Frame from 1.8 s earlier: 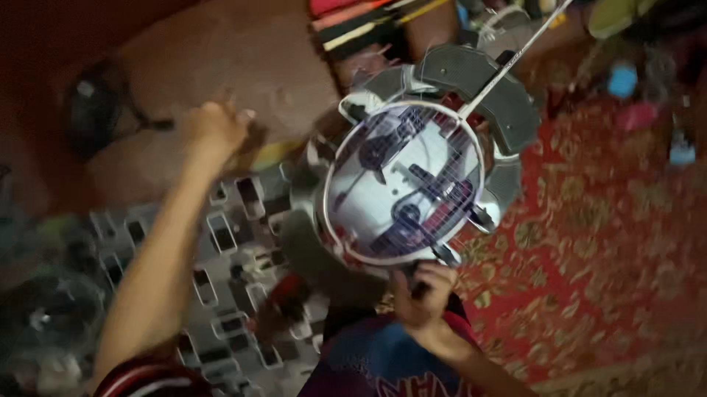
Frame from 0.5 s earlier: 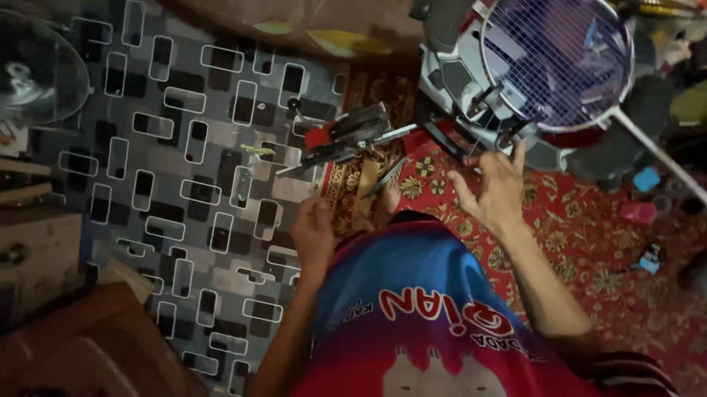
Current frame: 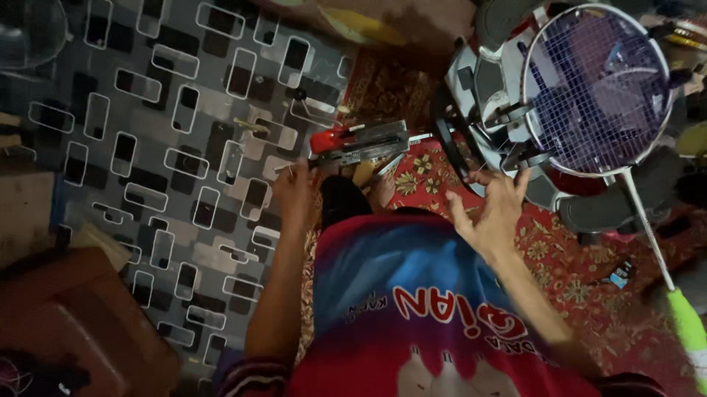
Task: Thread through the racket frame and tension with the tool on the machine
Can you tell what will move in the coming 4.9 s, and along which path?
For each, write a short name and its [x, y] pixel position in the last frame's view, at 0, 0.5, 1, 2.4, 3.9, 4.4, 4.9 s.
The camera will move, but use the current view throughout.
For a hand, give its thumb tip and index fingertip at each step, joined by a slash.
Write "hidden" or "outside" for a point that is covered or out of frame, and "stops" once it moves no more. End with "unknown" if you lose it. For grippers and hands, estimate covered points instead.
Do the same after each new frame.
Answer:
red and black tension head: [359, 144] [358, 152] [365, 147] [360, 142] [364, 146] [362, 142] [374, 138]
crank handle with black ball knob: [299, 97] [299, 97] [299, 97] [299, 97] [299, 97] [299, 97] [322, 121]
thin purple racket string: [486, 165] [476, 171] [485, 168] [475, 163] [475, 151] [468, 139] [493, 125]
left hand: [304, 165]/[307, 173] [314, 171]/[311, 177] [308, 163]/[317, 179] [310, 172]/[310, 158] [311, 172]/[308, 164] [307, 169]/[307, 157] [355, 133]/[376, 126]
right hand: [451, 200]/[472, 186] [447, 186]/[462, 186] [447, 189]/[465, 183] [436, 185]/[456, 183] [435, 165]/[453, 167] [430, 143]/[452, 138] [448, 138]/[464, 142]

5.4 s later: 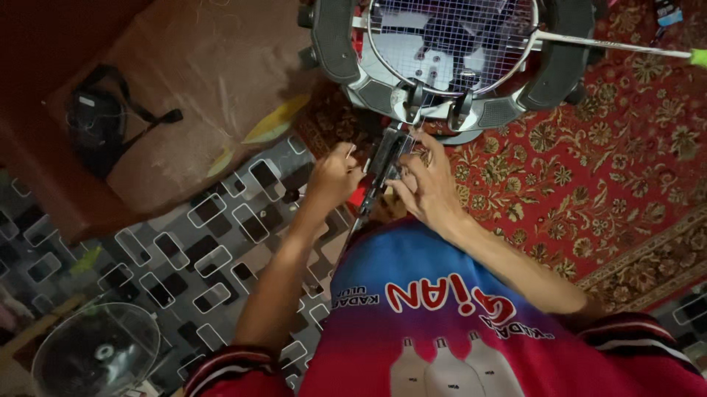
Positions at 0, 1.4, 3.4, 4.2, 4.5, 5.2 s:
red and black tension head: [379, 171] [394, 155] [371, 193] stops
crank handle with black ball knob: [348, 157] [298, 171] stops
black string clamp: [431, 77] [431, 77] [436, 55] [432, 75] [432, 78] [427, 87]
left hand: [361, 177]/[356, 156] [382, 191]/[379, 179] [411, 72]/[399, 74] [431, 60]/[394, 52] [425, 65]/[393, 55] [427, 70]/[387, 52]
right hand: [392, 182]/[401, 166] [379, 185]/[407, 135] [497, 97]/[496, 58] [480, 90]/[463, 79] [461, 87]/[444, 85] [435, 94]/[427, 102]

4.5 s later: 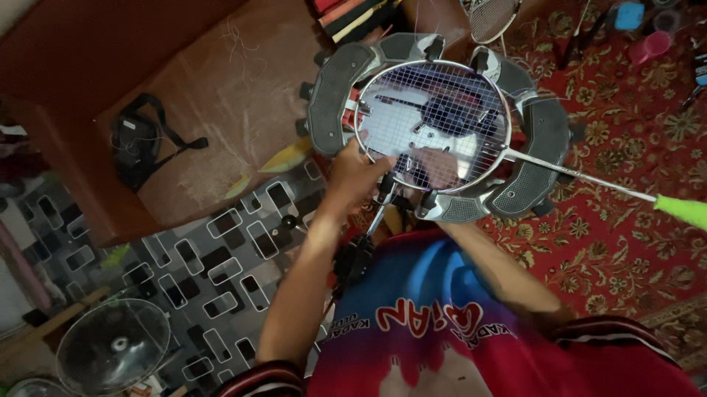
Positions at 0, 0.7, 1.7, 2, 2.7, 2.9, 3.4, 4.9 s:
red and black tension head: [353, 259] [353, 259] [353, 259] [353, 259] [353, 259] [353, 259] [356, 249] [340, 270]
crank handle with black ball knob: [291, 223] [291, 223] [291, 223] [291, 223] [291, 223] [291, 223] [323, 233] [300, 214]
left hand: [393, 168]/[371, 148] [395, 173]/[368, 144] [366, 164]/[334, 133] [361, 207]/[369, 177] [356, 210]/[357, 182] [320, 243]/[327, 234] [339, 256]/[344, 235] [336, 297]/[344, 297]
right hand: [441, 172]/[426, 167] [418, 173]/[412, 177] [378, 165]/[404, 160] [406, 179]/[417, 168] [432, 224]/[433, 203] [409, 243]/[418, 239] [393, 206]/[389, 209] [349, 300]/[349, 266]

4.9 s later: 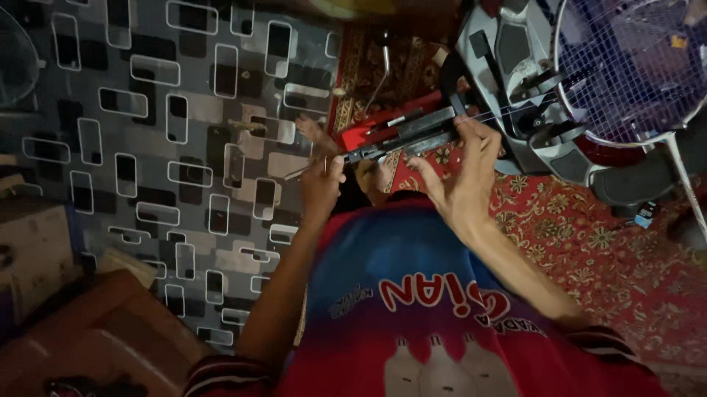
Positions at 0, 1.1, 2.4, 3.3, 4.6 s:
red and black tension head: [400, 132] [403, 131] [463, 116] [444, 116] [419, 125]
crank handle with black ball knob: [384, 42] [384, 42] hidden [461, 58] [420, 65]
thin purple racket string: [497, 112] [498, 120] [532, 96] [521, 90] [502, 104]
black string clamp: [583, 70] [583, 70] [583, 70] [583, 70] [607, 64]
left hand: [341, 163]/[342, 171] [355, 132]/[361, 117] [439, 125]/[454, 114] [445, 73]/[451, 72] outside
right hand: [413, 164]/[457, 126] [430, 167]/[462, 147] [440, 145]/[455, 137] [426, 132]/[506, 105] [525, 98]/[550, 87]

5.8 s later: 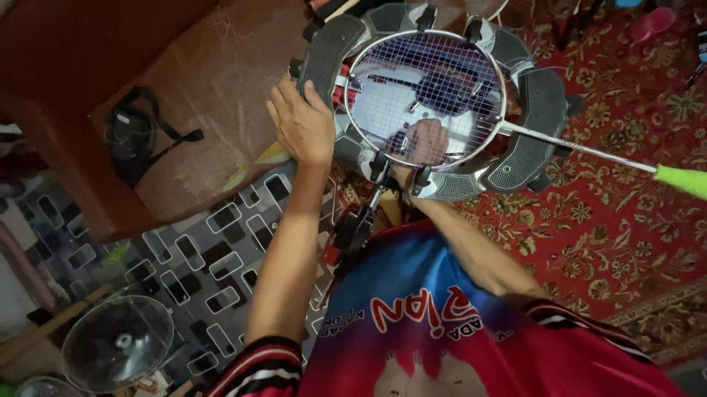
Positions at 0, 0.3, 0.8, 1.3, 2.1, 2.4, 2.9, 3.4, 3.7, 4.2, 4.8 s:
red and black tension head: [350, 232] [350, 232] [350, 232] [350, 232] [347, 241] [337, 266] [326, 284] stops
thin purple racket string: [379, 187] [379, 187] [379, 187] [379, 187] [441, 172] [485, 151] [348, 181] [420, 180] [423, 172] [419, 190] [411, 168]
black string clamp: [399, 143] [402, 146] [399, 172] [399, 172] [399, 172] [399, 172] hidden hidden hidden hidden hidden
left hand: [309, 89]/[293, 86] [310, 90]/[296, 89] [312, 94]/[292, 92] [311, 142]/[285, 126] [335, 249]/[342, 228] [324, 273]/[324, 250] [344, 222]/[333, 197] [433, 188]/[421, 184] [435, 180]/[420, 182] [430, 209]/[429, 201] [423, 180]/[409, 179]
right hand: [413, 133]/[419, 116] [443, 130]/[444, 117] [473, 144]/[468, 136] [425, 205]/[432, 196] [446, 175]/[456, 175] [487, 148]/[497, 143] [487, 164]/[508, 149] [535, 93]/[551, 82] [527, 99]/[545, 88] [511, 113]/[532, 102] [508, 111]/[528, 101]

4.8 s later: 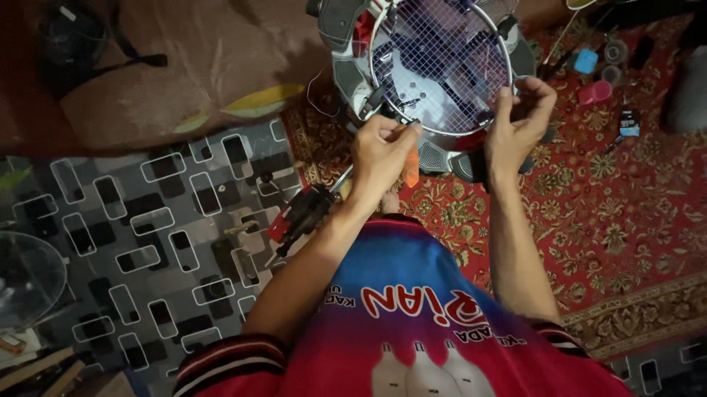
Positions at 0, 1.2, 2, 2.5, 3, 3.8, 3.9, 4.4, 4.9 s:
thin purple racket string: [411, 126] [369, 153] [376, 164] [378, 172] [377, 177] [382, 173] [382, 173] [385, 170] [387, 169]
left hand: [421, 138]/[404, 138] [345, 192]/[342, 187] [261, 223]/[265, 229] [286, 256]/[280, 252] [277, 251]/[295, 261] [280, 249]/[294, 255] [277, 246]/[295, 257] stops
right hand: [508, 95]/[527, 89] [362, 205]/[370, 206] [366, 211]/[374, 201] [370, 212]/[371, 198] [366, 215]/[375, 202] [368, 215]/[374, 203] [370, 214]/[376, 202] [371, 213]/[384, 208] [373, 214]/[383, 205]

